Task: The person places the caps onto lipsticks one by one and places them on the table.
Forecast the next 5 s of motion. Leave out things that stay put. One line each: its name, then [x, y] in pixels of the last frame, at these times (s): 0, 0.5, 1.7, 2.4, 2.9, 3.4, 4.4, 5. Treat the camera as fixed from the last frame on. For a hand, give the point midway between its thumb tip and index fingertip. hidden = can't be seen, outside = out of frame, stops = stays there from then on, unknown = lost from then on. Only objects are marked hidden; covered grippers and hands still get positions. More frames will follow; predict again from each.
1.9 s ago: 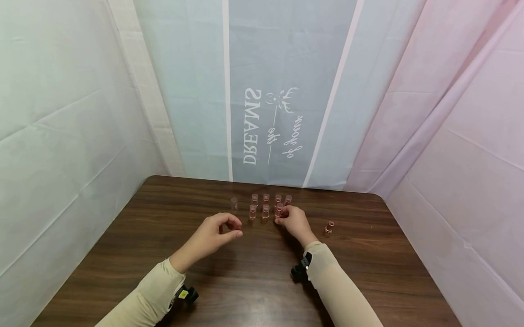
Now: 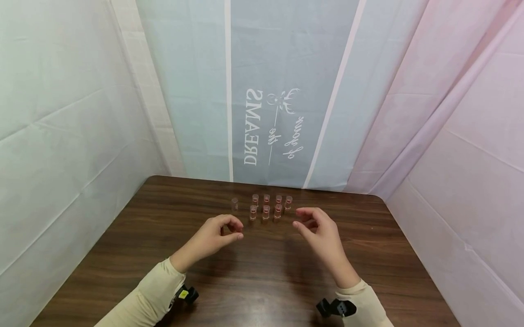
rose-gold lipstick tube: hidden hidden [331, 228] [330, 229] [324, 214] [288, 219] [273, 235] [274, 235]
clear plastic lipstick cap: [235, 203] [235, 203] [235, 201] [233, 203] [236, 207] [247, 218] [274, 222] [275, 225]
left hand: [245, 235] [242, 221] [238, 204] [236, 203] [239, 208] [248, 220] [279, 222] [280, 227]
right hand: [299, 219] [312, 213] [335, 228] [333, 235] [328, 221] [290, 230] [275, 244] [275, 242]

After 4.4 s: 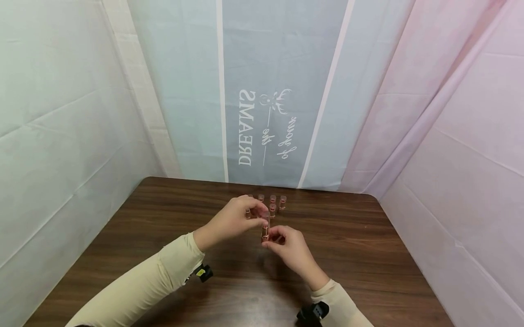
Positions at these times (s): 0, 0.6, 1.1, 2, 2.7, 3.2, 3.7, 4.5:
rose-gold lipstick tube: [265, 233] [266, 233] [267, 233] [283, 221] [287, 212] [283, 211] stops
clear plastic lipstick cap: [265, 221] [267, 223] [267, 225] [285, 216] [289, 208] [285, 209] stops
left hand: [271, 221] [272, 226] [273, 227] [242, 233] [235, 232] stops
right hand: [268, 243] [268, 240] [268, 240] [283, 231] [289, 220] [286, 219] [286, 221] [291, 219]

